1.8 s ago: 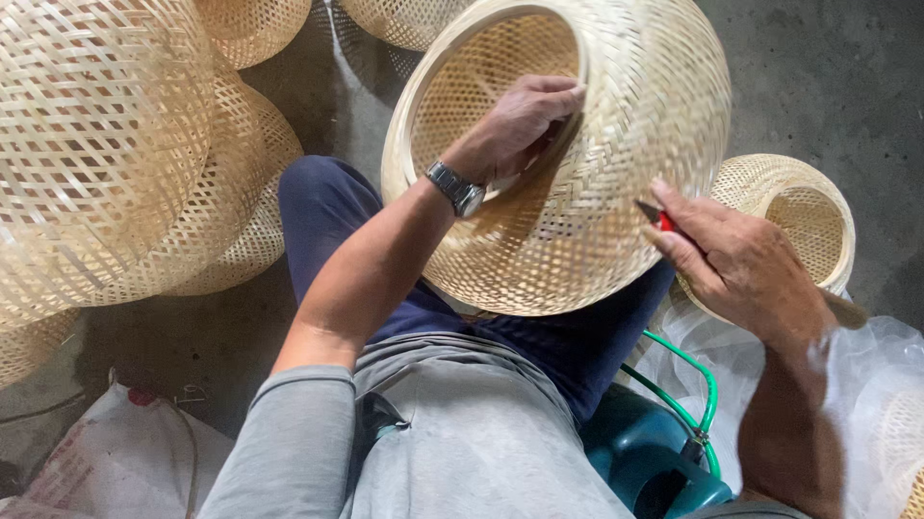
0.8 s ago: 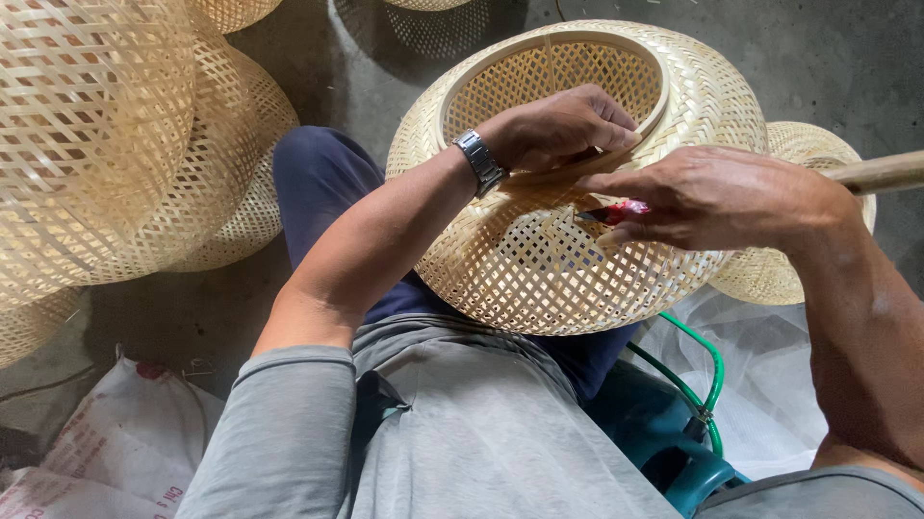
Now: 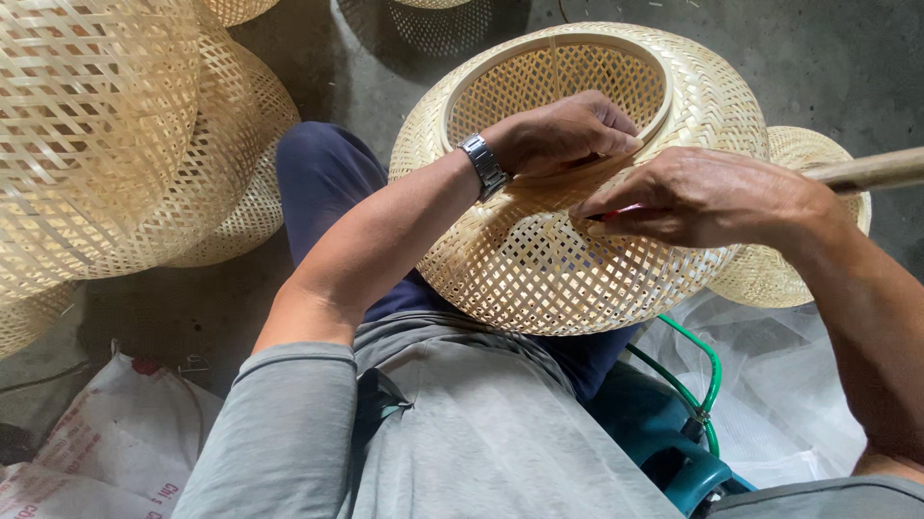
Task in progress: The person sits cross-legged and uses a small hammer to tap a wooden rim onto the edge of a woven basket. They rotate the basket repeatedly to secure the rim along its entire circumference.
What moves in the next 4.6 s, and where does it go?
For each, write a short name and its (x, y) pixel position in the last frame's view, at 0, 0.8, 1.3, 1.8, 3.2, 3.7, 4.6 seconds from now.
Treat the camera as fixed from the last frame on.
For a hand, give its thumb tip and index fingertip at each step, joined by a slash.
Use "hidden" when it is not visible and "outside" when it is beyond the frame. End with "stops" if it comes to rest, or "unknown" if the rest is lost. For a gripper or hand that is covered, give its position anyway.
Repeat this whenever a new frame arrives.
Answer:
large woven bamboo basket: (577, 176) (584, 179) (585, 178) (586, 165) (558, 127) (566, 114) (524, 124)
small red-handled snips: (609, 216) hidden hidden (854, 141) (713, 196) (724, 193) (669, 191)
small wooden-handled hammer: (866, 173) (851, 224) (850, 260) hidden (670, 307) (663, 306) (667, 298)
left hand: (638, 144)/(620, 169) (637, 152)/(628, 175) (631, 153)/(634, 169) (616, 127)/(622, 141) (542, 83)/(565, 86) (542, 131)/(556, 141) (450, 136)/(481, 140)
right hand: (600, 241)/(576, 218) (604, 247)/(581, 227) (602, 247)/(579, 225) (820, 154)/(827, 155) (688, 199)/(681, 202) (717, 182)/(690, 202) (630, 196)/(621, 165)

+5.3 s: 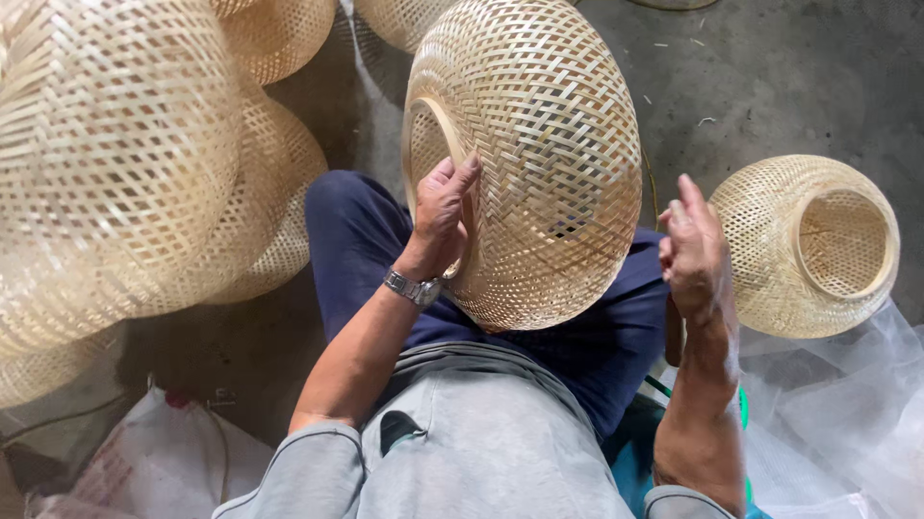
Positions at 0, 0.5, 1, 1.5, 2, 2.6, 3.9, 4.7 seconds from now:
small red-handled snips: (636, 207) (610, 198) (612, 199) (692, 245) (668, 254) (703, 195) (631, 219) (650, 224)
small wooden-handled hammer: (674, 332) (649, 353) (646, 354) (679, 323) (657, 344) (671, 318) (657, 372) (668, 375)
left hand: (468, 160)/(483, 155) (510, 165)/(514, 159) (515, 171)/(519, 166) (480, 141)/(501, 144) (481, 122)/(500, 126) (497, 146)/(519, 145) (508, 166)/(519, 157) (506, 163)/(516, 161)
right hand: (684, 206)/(685, 178) (593, 214)/(634, 159) (597, 209)/(624, 161) (701, 195)/(689, 192) (685, 222)/(662, 218) (696, 188)/(664, 201) (618, 230)/(662, 182) (639, 239)/(643, 207)

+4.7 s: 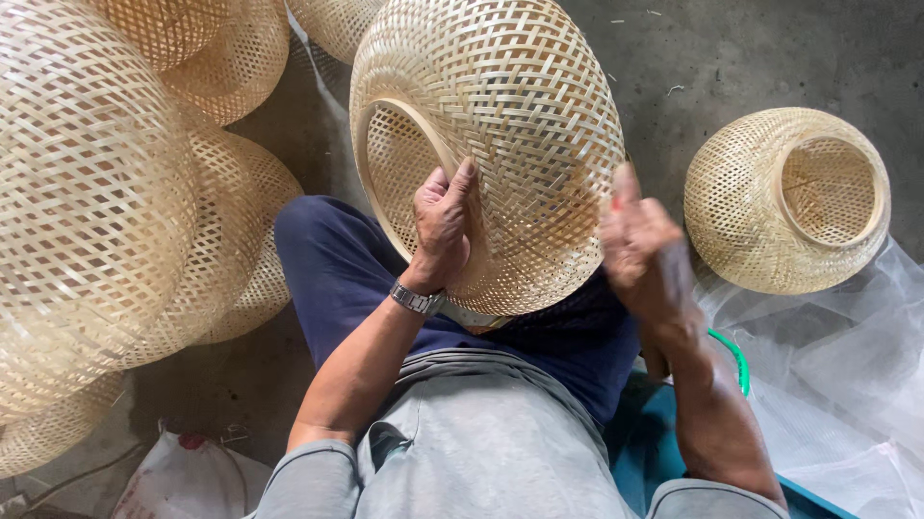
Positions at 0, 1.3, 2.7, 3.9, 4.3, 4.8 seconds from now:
small red-handled snips: (615, 205) (567, 201) (644, 154) (574, 191) (585, 188) (601, 184)
small wooden-handled hammer: (653, 355) (619, 354) (637, 309) (619, 336) (662, 307) (727, 262)
left hand: (465, 164)/(475, 161) (441, 156)/(453, 153) (470, 167)/(481, 162) (485, 170)/(493, 163) (483, 171)/(491, 170) (472, 159)/(482, 152)
right hand: (607, 221)/(605, 189) (555, 224)/(597, 156) (623, 168)/(651, 111) (561, 197)/(578, 149) (529, 228)/(530, 173) (592, 201)/(607, 131)

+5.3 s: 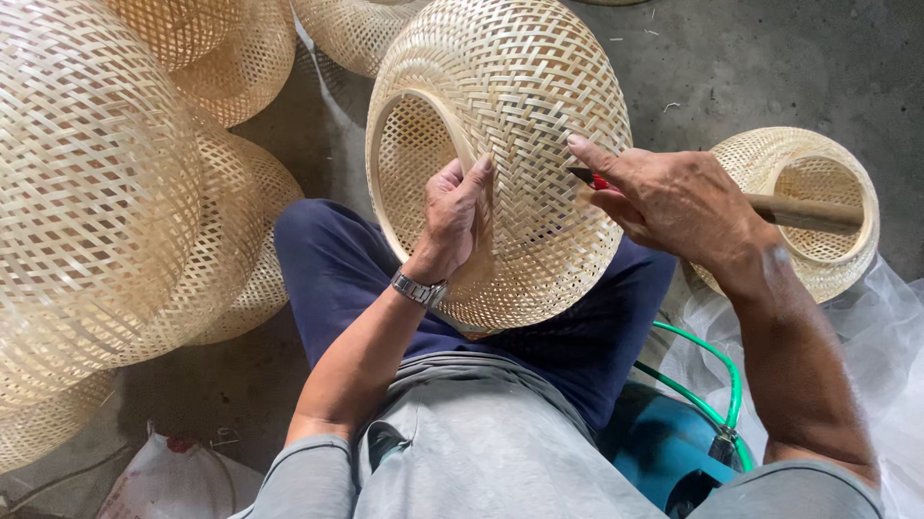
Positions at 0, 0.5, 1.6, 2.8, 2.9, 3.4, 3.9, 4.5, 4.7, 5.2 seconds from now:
large woven bamboo basket: (500, 161) (499, 163) (497, 166) (503, 163) (506, 163) (513, 152) (519, 153) (512, 158) (511, 156) (499, 154)
small red-handled snips: (593, 179) hidden (579, 192) (663, 167) (662, 180) (655, 242) (651, 267) (667, 278) (667, 274) (656, 187)
small wooden-handled hammer: (803, 213) (803, 208) (789, 221) (671, 294) (667, 299) (650, 328) (632, 349) (635, 358) (640, 354) (667, 270)
left hand: (480, 162)/(494, 159) (483, 161)/(497, 162) (476, 158)/(491, 144) (458, 142)/(474, 128) (469, 131)/(489, 121) (497, 98)/(510, 100) (497, 140)/(520, 131) (494, 156)/(508, 141) (492, 158)/(486, 123) (454, 162)/(443, 121)
right hand: (595, 205)/(573, 142) (587, 204)/(558, 171) (580, 217)/(556, 157) (652, 159)/(640, 189) (655, 166)/(630, 197) (658, 204)/(627, 221) (658, 232)/(640, 245) (693, 243)/(651, 243) (692, 235)/(651, 234) (658, 146)/(631, 172)

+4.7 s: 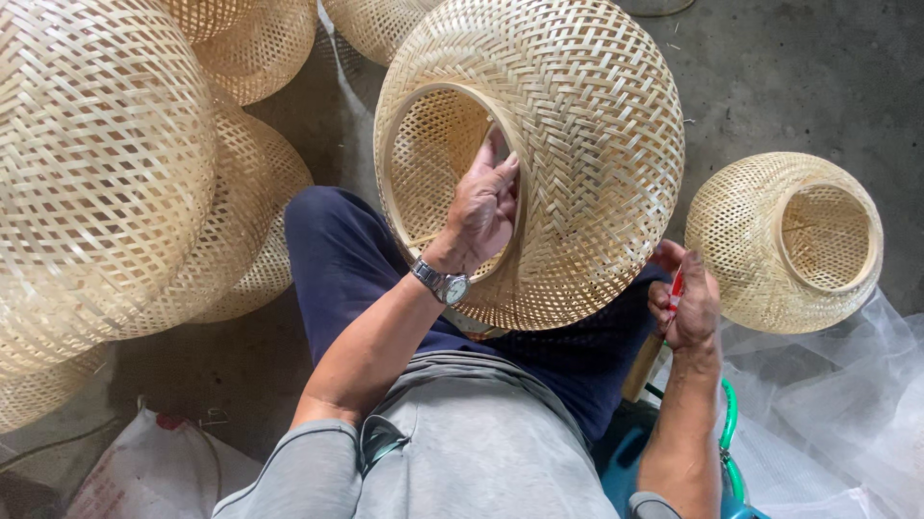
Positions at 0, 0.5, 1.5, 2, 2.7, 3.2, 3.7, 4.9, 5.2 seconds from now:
large woven bamboo basket: (528, 159) (517, 156) (510, 144) (527, 164) stops
small red-handled snips: (676, 288) (672, 200) (644, 181) (623, 192) hidden hidden (655, 200) (715, 179) (731, 174)
small wooden-handled hammer: (642, 366) (678, 284) (817, 301) (820, 302) (811, 300) (829, 315) (846, 329) hidden hidden
left hand: (510, 159)/(506, 123) (473, 160)/(463, 118) (532, 143)/(520, 101) (541, 164)/(535, 120) (538, 167)/(537, 129) (531, 168)/(532, 128) (532, 174)/(528, 133) (525, 173)/(522, 132) (516, 168)/(517, 130)
right hand: (704, 250)/(662, 247) (679, 159)/(648, 184) (633, 203)/(654, 127) (617, 214)/(631, 142) (619, 223)/(601, 175) (760, 145)/(783, 108) (642, 220)/(664, 151) (782, 114)/(811, 70) (708, 174)/(733, 135)

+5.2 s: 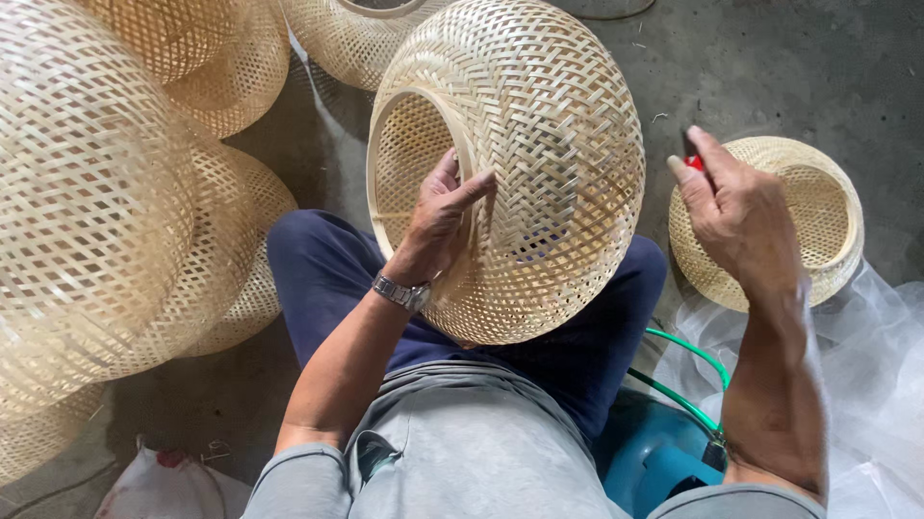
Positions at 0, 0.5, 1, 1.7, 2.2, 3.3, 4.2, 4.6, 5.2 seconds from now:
large woven bamboo basket: (505, 170) (494, 169) (488, 173) (494, 175) (484, 164) (505, 186) stops
small red-handled snips: (693, 160) (630, 194) (614, 213) (632, 232) (644, 248) (585, 234) (657, 261) (604, 240) (629, 230)
small wooden-handled hammer: hidden (645, 290) (635, 290) (637, 313) hidden (701, 282) (647, 349) hidden hidden
left hand: (487, 174)/(486, 137) (454, 188)/(458, 148) (409, 159)/(440, 179) (425, 138)/(444, 142) (436, 122)/(453, 134) (460, 130)/(476, 143) (445, 136)/(464, 143) stops
right hand: (671, 163)/(691, 122) (640, 157)/(610, 185) (623, 181)/(593, 203) (640, 197)/(624, 226) (606, 251)/(619, 211) (560, 263)/(572, 218) (611, 266)/(622, 239) (566, 263)/(581, 214) (605, 234)/(606, 192)

